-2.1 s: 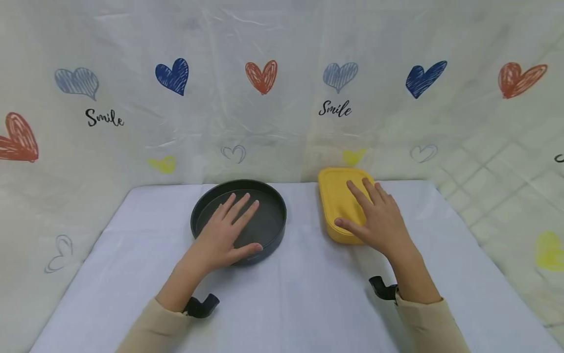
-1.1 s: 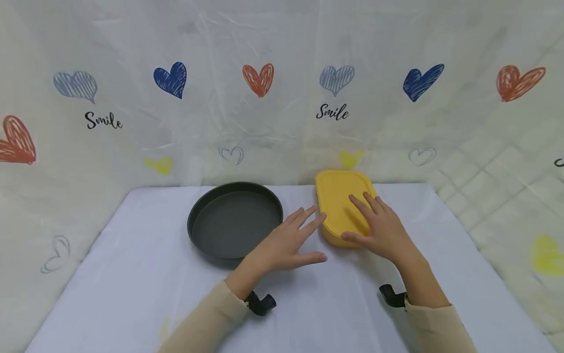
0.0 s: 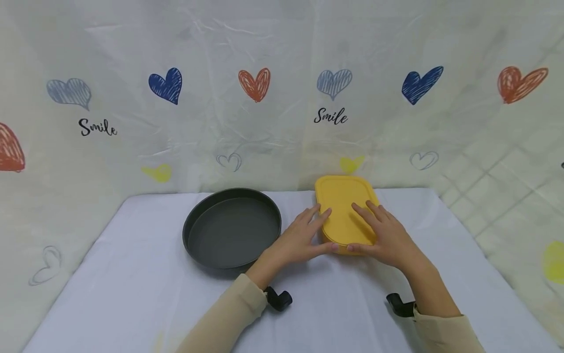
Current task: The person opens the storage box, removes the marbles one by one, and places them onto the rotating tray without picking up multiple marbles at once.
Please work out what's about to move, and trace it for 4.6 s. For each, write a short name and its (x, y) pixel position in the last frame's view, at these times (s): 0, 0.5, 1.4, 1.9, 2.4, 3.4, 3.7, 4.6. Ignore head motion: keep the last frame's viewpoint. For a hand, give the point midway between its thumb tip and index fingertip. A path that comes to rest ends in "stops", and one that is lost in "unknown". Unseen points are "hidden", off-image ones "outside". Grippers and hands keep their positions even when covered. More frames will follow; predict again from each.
yellow plastic lid: (347, 209) (347, 209) (348, 209) (348, 208) (350, 206) (354, 192) (358, 190) (373, 177)
right hand: (358, 227) (356, 236) (358, 236) (358, 235) (361, 229) (373, 211) (377, 207) (405, 199)

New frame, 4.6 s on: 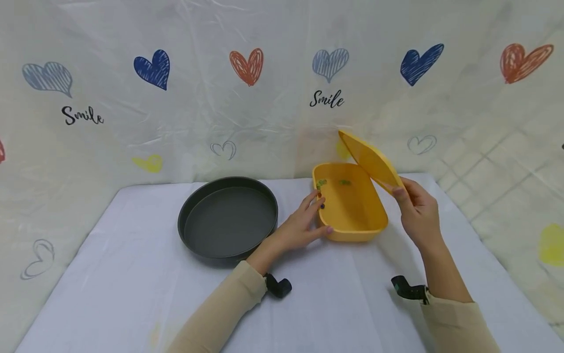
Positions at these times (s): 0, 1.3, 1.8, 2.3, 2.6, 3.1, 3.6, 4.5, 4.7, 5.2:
yellow plastic lid: (371, 162) (420, 186) (422, 197) (412, 205) (408, 207) (399, 208) stops
right hand: (403, 184) (457, 198) (454, 210) (442, 230) (435, 236) (435, 238) (424, 199) (339, 176) (330, 187) (327, 203)

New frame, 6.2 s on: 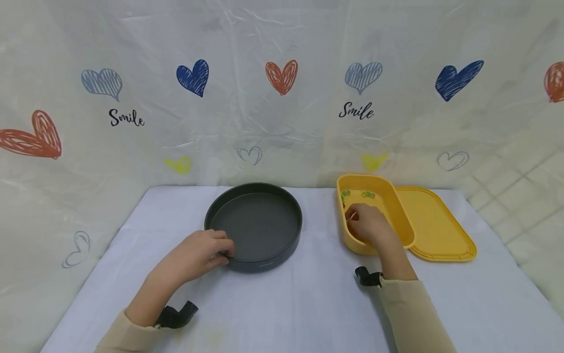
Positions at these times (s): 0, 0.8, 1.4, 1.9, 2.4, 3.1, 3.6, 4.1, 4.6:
blue marble: hidden (334, 197) (297, 177) (283, 194) hidden hidden hidden (246, 239) (246, 239)
right hand: (355, 221) (343, 194) (307, 173) (290, 191) (280, 203) (273, 220) (271, 229) (270, 229) (284, 206)

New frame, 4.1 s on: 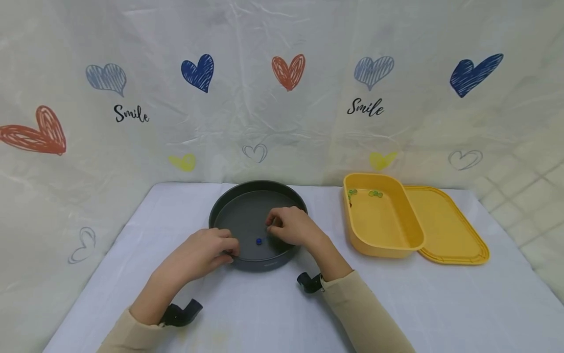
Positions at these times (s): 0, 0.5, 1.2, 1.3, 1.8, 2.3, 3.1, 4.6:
red marble: (351, 204) (351, 204) hidden hidden hidden hidden hidden (330, 203)
right hand: (275, 228) (290, 205) (339, 187) (346, 187) (360, 202) (359, 207) (361, 221) (336, 192)

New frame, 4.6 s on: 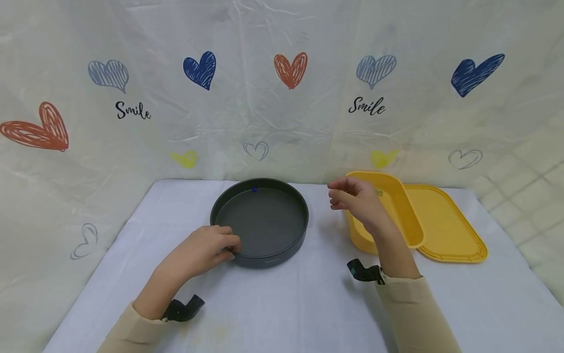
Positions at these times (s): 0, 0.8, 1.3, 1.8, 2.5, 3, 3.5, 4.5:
red marble: (331, 201) hidden hidden hidden hidden hidden (263, 232) hidden
right hand: (337, 190) (299, 212) (280, 208) (273, 223) (271, 233) (270, 234) (271, 232) (300, 201)

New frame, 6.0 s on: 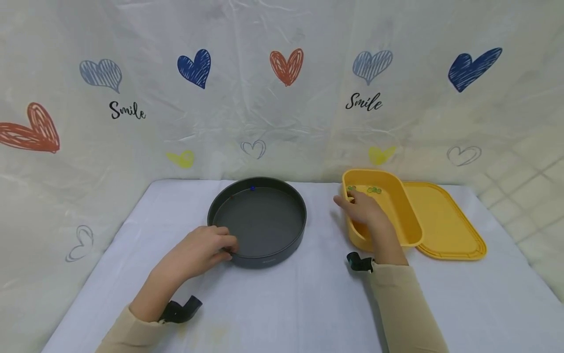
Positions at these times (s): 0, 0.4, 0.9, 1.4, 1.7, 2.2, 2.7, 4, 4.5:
clear greenish marble: hidden hidden (386, 194) (386, 194) (386, 194) hidden hidden (362, 185) (342, 174)
right hand: (349, 195) (369, 190) (395, 187) (399, 172) (387, 181) (375, 189) unknown

